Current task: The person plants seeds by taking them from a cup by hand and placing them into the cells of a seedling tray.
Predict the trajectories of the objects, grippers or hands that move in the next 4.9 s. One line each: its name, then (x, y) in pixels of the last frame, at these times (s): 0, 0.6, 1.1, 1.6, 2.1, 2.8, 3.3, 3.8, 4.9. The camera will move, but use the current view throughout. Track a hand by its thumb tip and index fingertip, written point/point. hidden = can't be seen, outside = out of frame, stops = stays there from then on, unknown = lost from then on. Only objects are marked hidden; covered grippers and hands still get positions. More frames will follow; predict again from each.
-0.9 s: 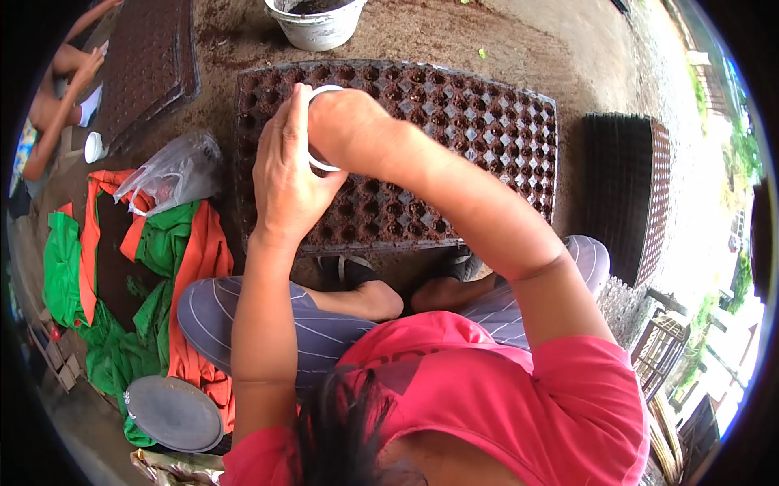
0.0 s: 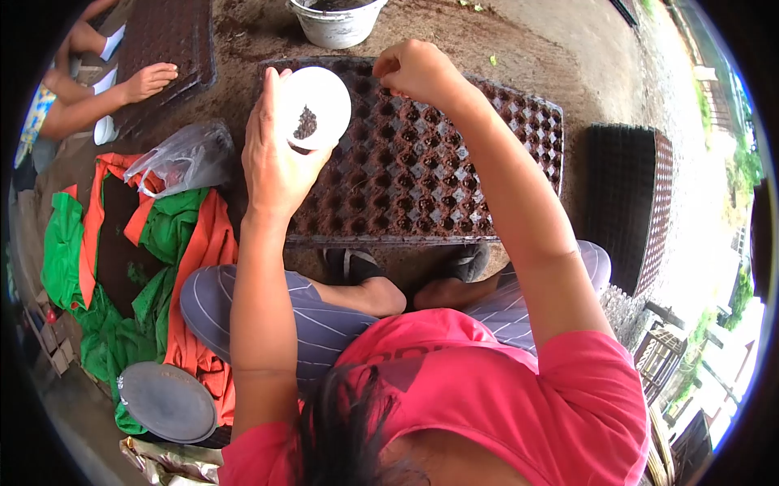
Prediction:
small white plastic seed cup: (314, 108) (336, 119) (354, 132) (304, 114) (303, 113) (340, 140) (307, 121) hidden (341, 141)
left hand: (325, 135)/(273, 65) (352, 148)/(294, 68) (359, 163)/(332, 81) (317, 140)/(261, 70) (316, 137)/(259, 69) (352, 166)/(311, 86) (318, 147)/(265, 76) unknown
right hand: (386, 78)/(379, 72) (350, 112)/(344, 107) (344, 146)/(344, 132) (388, 83)/(382, 75) (394, 84)/(388, 75) (330, 151)/(325, 133) (378, 99)/(372, 89) (392, 100)/(384, 92) (322, 149)/(323, 137)

